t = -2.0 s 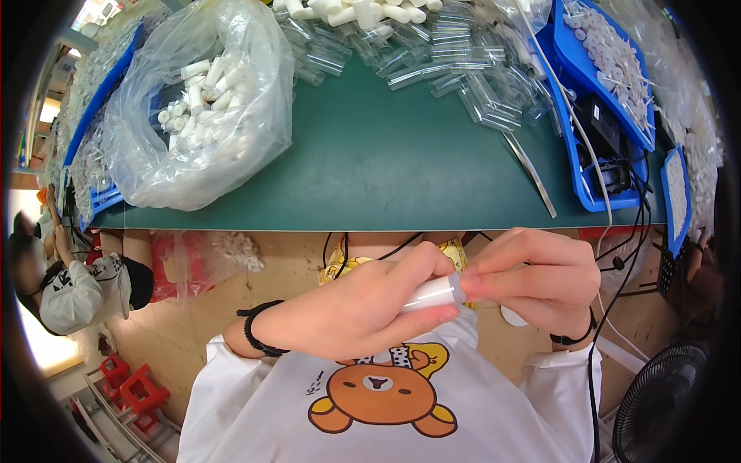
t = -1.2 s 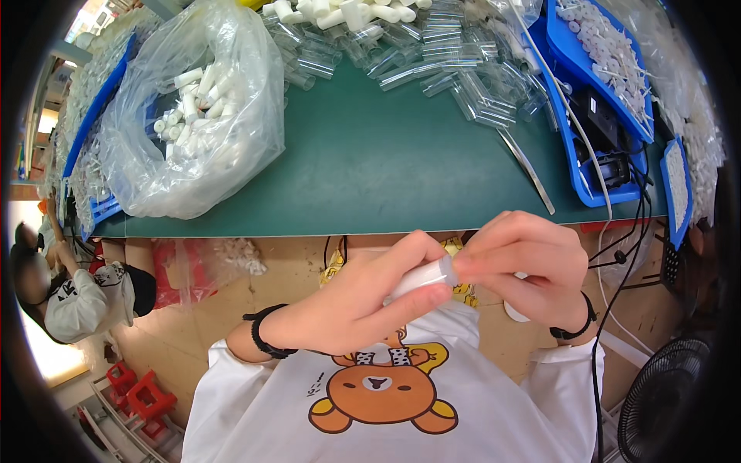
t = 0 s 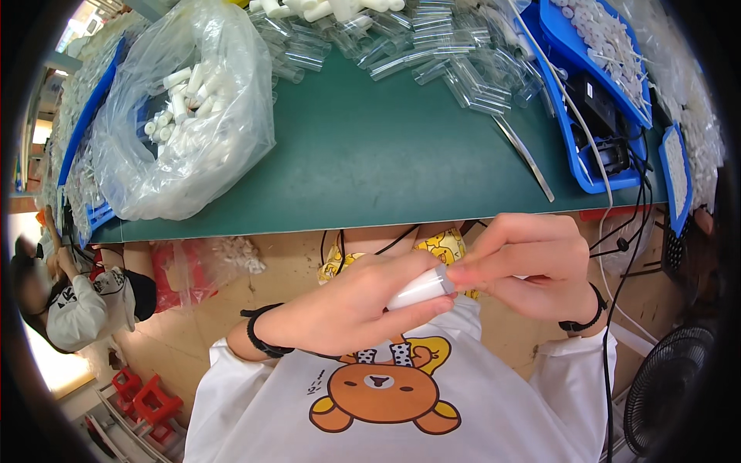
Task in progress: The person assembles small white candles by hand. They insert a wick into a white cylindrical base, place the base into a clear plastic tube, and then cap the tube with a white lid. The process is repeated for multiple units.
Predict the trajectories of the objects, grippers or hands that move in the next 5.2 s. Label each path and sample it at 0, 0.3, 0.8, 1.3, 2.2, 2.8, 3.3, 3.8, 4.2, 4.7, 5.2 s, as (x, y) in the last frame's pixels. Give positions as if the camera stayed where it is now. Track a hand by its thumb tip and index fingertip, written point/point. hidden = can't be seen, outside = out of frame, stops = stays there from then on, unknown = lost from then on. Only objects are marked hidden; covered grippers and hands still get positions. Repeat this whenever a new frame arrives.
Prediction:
white cylinder in clear tube with cap and red wire: (419, 288) (418, 287) (397, 222) (373, 238) (384, 244) (391, 243) (398, 247) (407, 264) (406, 268) (398, 263) (366, 239)
left hand: (441, 311)/(442, 287) (440, 311)/(442, 285) (392, 221)/(434, 230) (365, 206)/(379, 260) (378, 204)/(383, 266) (386, 203)/(394, 261) (379, 197)/(397, 268) (408, 227)/(420, 279) (405, 231)/(438, 264) (402, 220)/(421, 255) (329, 207)/(384, 242)
right hand: (467, 284)/(455, 273) (468, 280)/(453, 273) (486, 219)/(493, 150) (478, 234)/(466, 211) (443, 235)/(428, 191) (422, 239)/(392, 203) (451, 216)/(392, 199) (425, 238)/(359, 239) (414, 237)/(364, 223) (419, 231)/(361, 241) (416, 216)/(368, 207)

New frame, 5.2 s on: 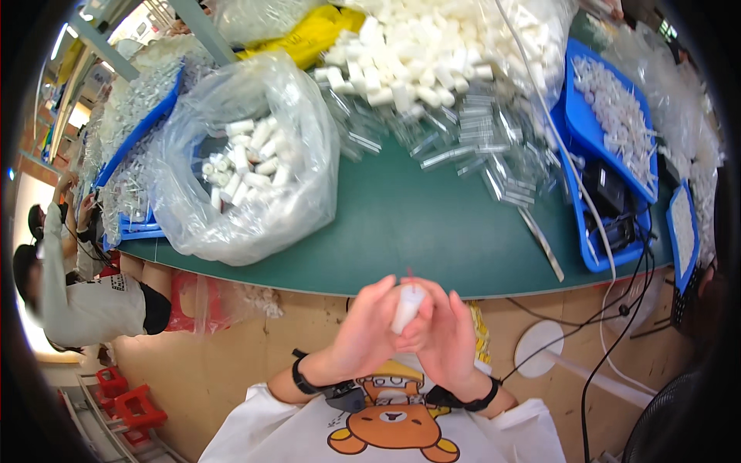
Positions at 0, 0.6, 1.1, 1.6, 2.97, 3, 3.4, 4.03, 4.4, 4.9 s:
white cylinder in clear tube with cap and red wire: (408, 307) (228, 177) hidden hidden hidden hidden hidden hidden hidden hidden
white cylindrical base: hidden hidden hidden hidden (461, 218) (462, 217) (453, 236) (470, 246) (468, 240) (457, 239)
translucent cap with wick stem: hidden hidden hidden hidden hidden hidden hidden hidden (605, 130) (569, 164)
handful of white cylindrical bases: hidden (312, 56) (354, 65) (396, 102) (406, 102) stops
left hand: (385, 280)/(425, 312) (275, 245)/(254, 193) (407, 272)/(405, 249) (408, 274)/(406, 249) (463, 238)/(481, 216) (462, 236)/(481, 214) (456, 239)/(467, 230) (470, 255)/(470, 230) (467, 252)/(465, 226) (455, 248)/(448, 221)
right hand: (449, 291)/(408, 279) (443, 278)/(435, 275) (350, 51)/(331, 52) (396, 83)/(384, 87) (512, 139)/(505, 125) (524, 155)/(517, 140) (587, 184)/(583, 171) (606, 137)/(603, 132) (605, 136)/(608, 125) (566, 183)/(579, 155)

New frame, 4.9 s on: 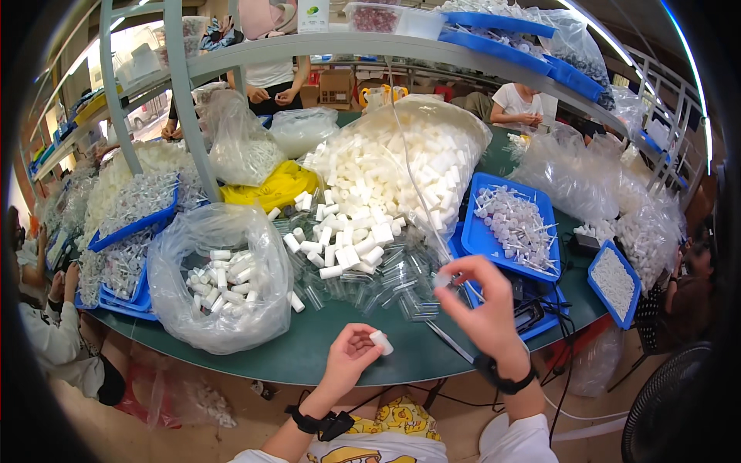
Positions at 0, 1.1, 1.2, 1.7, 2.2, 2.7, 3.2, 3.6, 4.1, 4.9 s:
translucent cap with wick stem: (442, 279) (389, 331) (390, 333) (395, 333) (398, 328) (391, 329) (386, 336) (381, 338) (383, 335) (371, 326)
left hand: (381, 349)/(374, 331) (375, 350)/(369, 332) (376, 350)/(369, 333) (369, 345)/(364, 328) (366, 348)/(366, 329) (384, 355)/(387, 341) (377, 349)/(375, 333) (378, 346)/(374, 329) (377, 343)/(377, 330) (365, 330)/(383, 328)
right hand: (442, 291)/(448, 272) (393, 330)/(387, 319) (394, 330)/(386, 319) (401, 334)/(396, 317) (397, 336)/(399, 316) (393, 337)/(393, 320) (390, 343)/(388, 327) (386, 346)/(384, 331) (384, 346)/(384, 327) (396, 335)/(401, 304)

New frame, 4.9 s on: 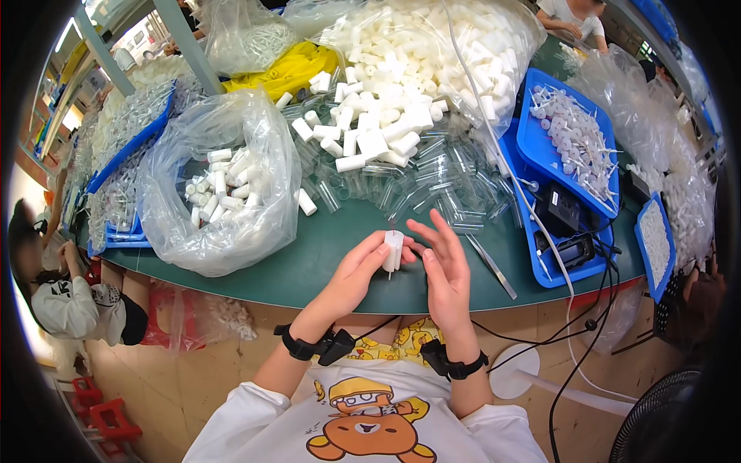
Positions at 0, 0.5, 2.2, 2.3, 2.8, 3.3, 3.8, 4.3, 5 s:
white cylindrical base: (393, 252) (398, 260) (390, 257) (388, 258) (389, 259) (396, 271) (417, 265) (419, 264) (409, 263)
translucent cap with wick stem: (394, 238) (407, 250) (408, 256) (406, 255) (409, 259) (417, 270) (439, 267) (440, 264) (431, 264)
clear plastic tube: (329, 197) (329, 197) (329, 197) (329, 197) (329, 197) (329, 197) (329, 197) (322, 196) (335, 241)
left hand: (386, 243)/(409, 241) (393, 251)/(397, 243) (400, 264)/(398, 249) (397, 265)/(397, 250) (395, 269)/(395, 245) (394, 281)/(396, 260) (380, 266)/(375, 243) (339, 230)/(330, 211) (330, 252)/(329, 237)
right hand: (424, 252)/(433, 211) (416, 256)/(425, 218) (405, 271)/(408, 243) (404, 272)/(407, 243) (404, 271)/(406, 249) (405, 280)/(408, 259) (424, 270)/(430, 256) (426, 269)/(431, 256) (418, 269)/(423, 254)

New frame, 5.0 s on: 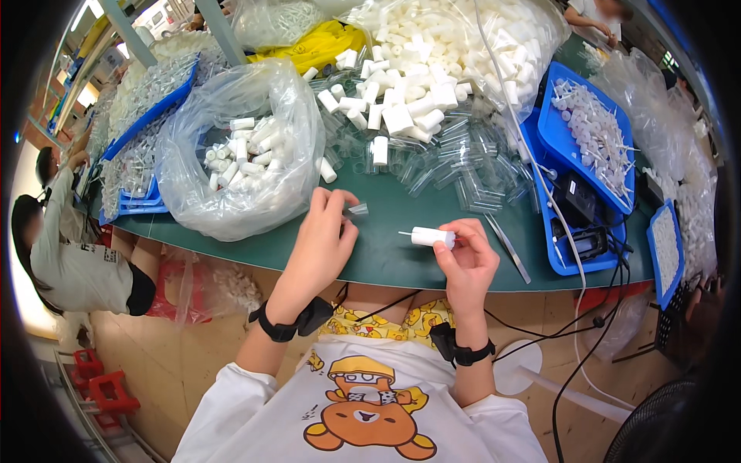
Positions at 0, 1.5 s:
white cylindrical base: (427, 237) (414, 251)
translucent cap with wick stem: (449, 240) (427, 250)
clear plastic tube: (354, 211) (404, 250)
left hand: (348, 223)/(349, 207) (414, 268)/(415, 246)
right hand: (435, 244)/(442, 229) (414, 263)/(416, 237)

